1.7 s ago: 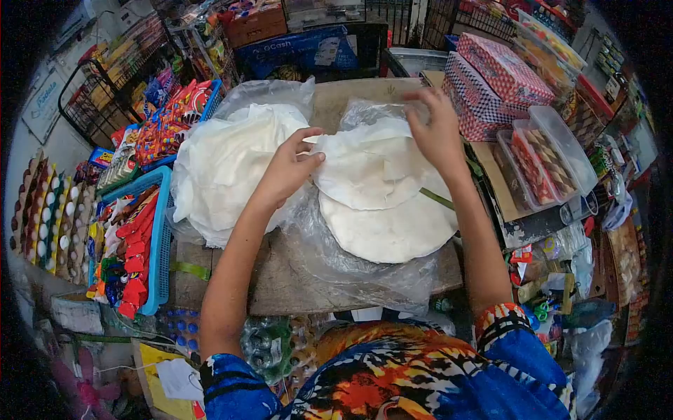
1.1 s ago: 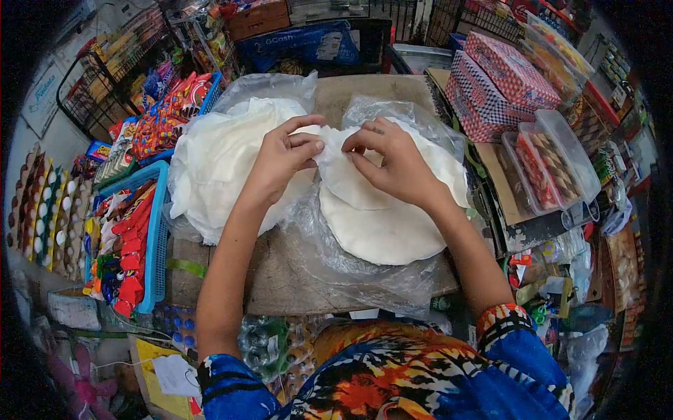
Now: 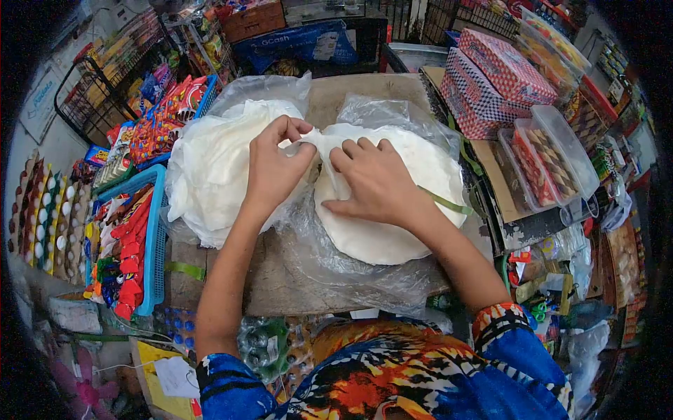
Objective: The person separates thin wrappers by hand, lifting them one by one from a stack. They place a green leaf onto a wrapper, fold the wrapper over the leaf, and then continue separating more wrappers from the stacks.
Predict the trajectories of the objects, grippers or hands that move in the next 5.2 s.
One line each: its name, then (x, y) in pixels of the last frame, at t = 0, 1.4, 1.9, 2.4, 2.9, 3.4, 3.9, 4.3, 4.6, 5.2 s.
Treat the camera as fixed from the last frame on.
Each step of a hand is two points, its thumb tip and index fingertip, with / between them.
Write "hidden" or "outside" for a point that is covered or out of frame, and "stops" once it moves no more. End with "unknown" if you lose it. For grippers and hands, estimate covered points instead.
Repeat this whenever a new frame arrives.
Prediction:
thin white round wrapper: (328, 157) (353, 175) (336, 196) (339, 170) (336, 174) (339, 199) (340, 171) (339, 167) (338, 178) (345, 157)
left hand: (305, 144)/(294, 144) (330, 162)/(334, 133) (338, 159)/(337, 130) (314, 151)/(314, 132) (317, 151)/(321, 138) (332, 166)/(335, 148) (320, 155)/(323, 140) (317, 142)/(317, 134) (319, 141)/(321, 142) (299, 134)/(303, 133)
right hand: (333, 200)/(345, 165) (371, 127)/(374, 123) (343, 156)/(352, 178) (363, 150)/(369, 166) (358, 158)/(369, 167) (339, 158)/(354, 162) (365, 142)/(371, 141) (368, 139)/(371, 138) (355, 151)/(374, 152) (371, 122)/(375, 137)

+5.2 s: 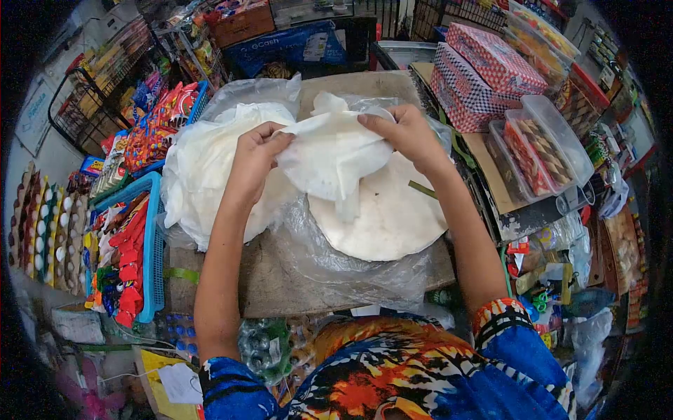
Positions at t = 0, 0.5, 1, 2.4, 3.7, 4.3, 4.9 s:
thin white round wrapper: (336, 155) (336, 176) (354, 138) (342, 128) (375, 154) (237, 172) (237, 172)
thin white round wrapper: hidden hidden (303, 143) (257, 133) (231, 183) hidden hidden
green leaf strip: (423, 190) (423, 190) (423, 190) (423, 190) (423, 190) (423, 190) (437, 195)
left hand: (290, 135)/(294, 134) (307, 133)/(307, 138) (288, 122)/(291, 133) (233, 115)/(255, 117) (174, 123)/(164, 120) (140, 151)/(142, 145) (383, 209)/(392, 176)
right hand: (360, 119)/(365, 134) (342, 125)/(347, 142) (395, 95)/(399, 111) (366, 145)/(362, 120) (351, 101)/(329, 115) (232, 92)/(257, 93) (457, 212)/(455, 195)

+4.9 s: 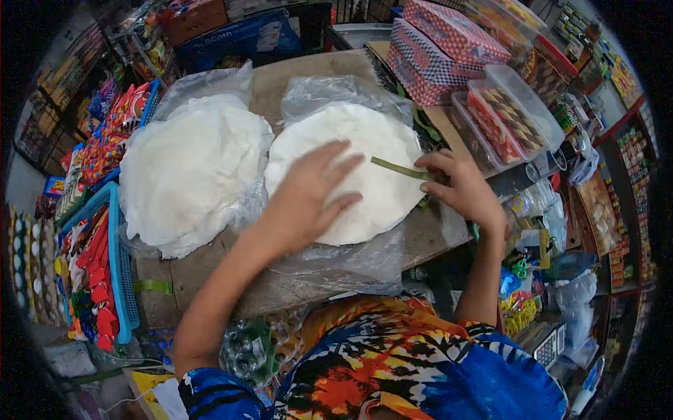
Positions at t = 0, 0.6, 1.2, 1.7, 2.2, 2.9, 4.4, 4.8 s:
green leaf strip: (402, 170) (396, 140) (425, 121) stops
layered white round wrappers: (347, 168) (347, 168) (347, 168) (347, 168) (372, 159) (361, 166) (327, 175) (212, 127)
right hand: (426, 186)/(422, 168) (412, 116)/(414, 110) (438, 164)/(443, 165) (432, 202)/(432, 197) (434, 198)/(432, 193) (429, 210)/(424, 193) (379, 193)/(385, 188) (382, 197)/(381, 187)

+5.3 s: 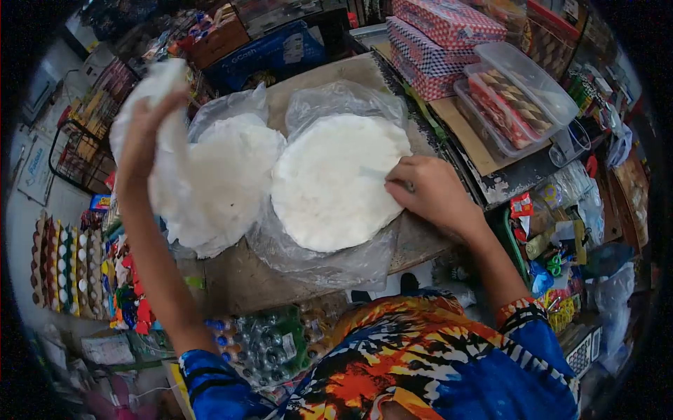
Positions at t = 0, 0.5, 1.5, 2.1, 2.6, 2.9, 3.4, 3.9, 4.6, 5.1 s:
layered white round wrappers: (163, 147) (315, 222) (302, 215) (302, 204) (316, 224) (318, 224) (317, 225) (320, 227) (323, 193) (327, 181)
thin white round wrapper: hidden hidden (359, 190) (353, 188) (337, 203) (356, 193) (352, 202) (356, 212) (366, 194) (379, 168)
left hand: (178, 87)/(177, 95) (348, 184)/(340, 197) (326, 193)/(306, 208) (314, 185)/(295, 194) (324, 169)/(326, 152) (319, 171)/(322, 156) (328, 179)/(329, 156) (329, 180)/(330, 156) (317, 157)/(320, 141) (303, 156)/(305, 144)
right hand: (394, 187)/(397, 181) (381, 189)/(374, 180) (379, 190)/(386, 194) (387, 163)/(394, 164) (349, 179)/(347, 168) (377, 170)/(391, 171) (354, 166)/(366, 160) (347, 165)/(356, 155) (352, 162)/(355, 157) (391, 138)/(393, 125)

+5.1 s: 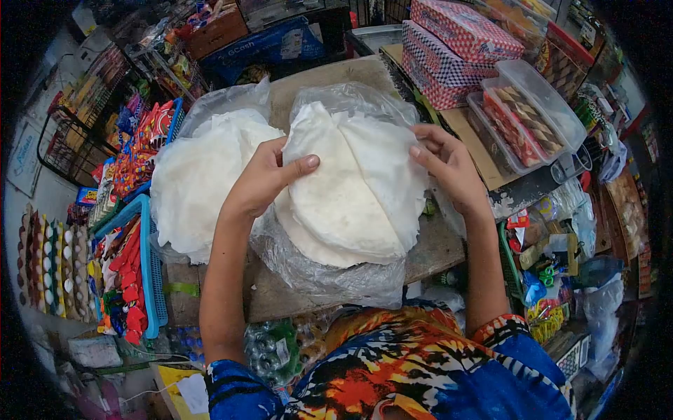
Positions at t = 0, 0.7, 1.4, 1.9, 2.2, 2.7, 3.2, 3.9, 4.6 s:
layered white round wrappers: (339, 189) (335, 171) (304, 154) (305, 141) (334, 164) (273, 155) (205, 170) (95, 236) (341, 171)
thin white round wrapper: (394, 178) (414, 158) (403, 165) (394, 147) (394, 148) (426, 159) (496, 143) (209, 181) (197, 184)
left hand: (318, 163)/(316, 148) (292, 156)/(302, 136) (248, 135)/(268, 126) (245, 139)/(317, 123) (320, 158)/(329, 146) (210, 149)/(213, 134) (166, 159)/(162, 174) (142, 210)/(141, 212) (283, 176)/(288, 141)
right hand: (411, 150)/(409, 134) (423, 112)/(421, 119) (420, 110)/(415, 118) (420, 104)/(400, 101) (399, 110)/(371, 116) (459, 151)/(452, 134) (537, 101)/(500, 78) (167, 141)/(187, 111) (372, 118)/(372, 104)

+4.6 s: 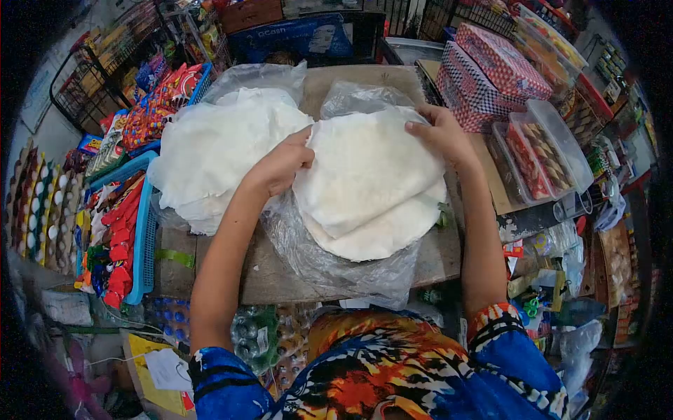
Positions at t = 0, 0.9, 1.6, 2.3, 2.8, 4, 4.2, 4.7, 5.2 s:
layered white round wrappers: (366, 168) (347, 169) (353, 180) (357, 184) (361, 180) stops
left hand: (311, 161)/(319, 128) (301, 120)/(313, 120) (315, 144)/(324, 124) (325, 155)/(341, 128) (329, 159)/(344, 135) (328, 157)/(344, 136) (329, 158)/(343, 139) (333, 167)/(346, 149) (332, 168)/(348, 152)
right hand: (405, 124)/(406, 111) (366, 143)/(362, 139) (353, 146)/(347, 155) (361, 124)/(349, 146) (357, 137)/(359, 150) (360, 139)/(358, 145) (358, 137)/(359, 144) (364, 122)/(368, 152) (365, 135)/(369, 154)

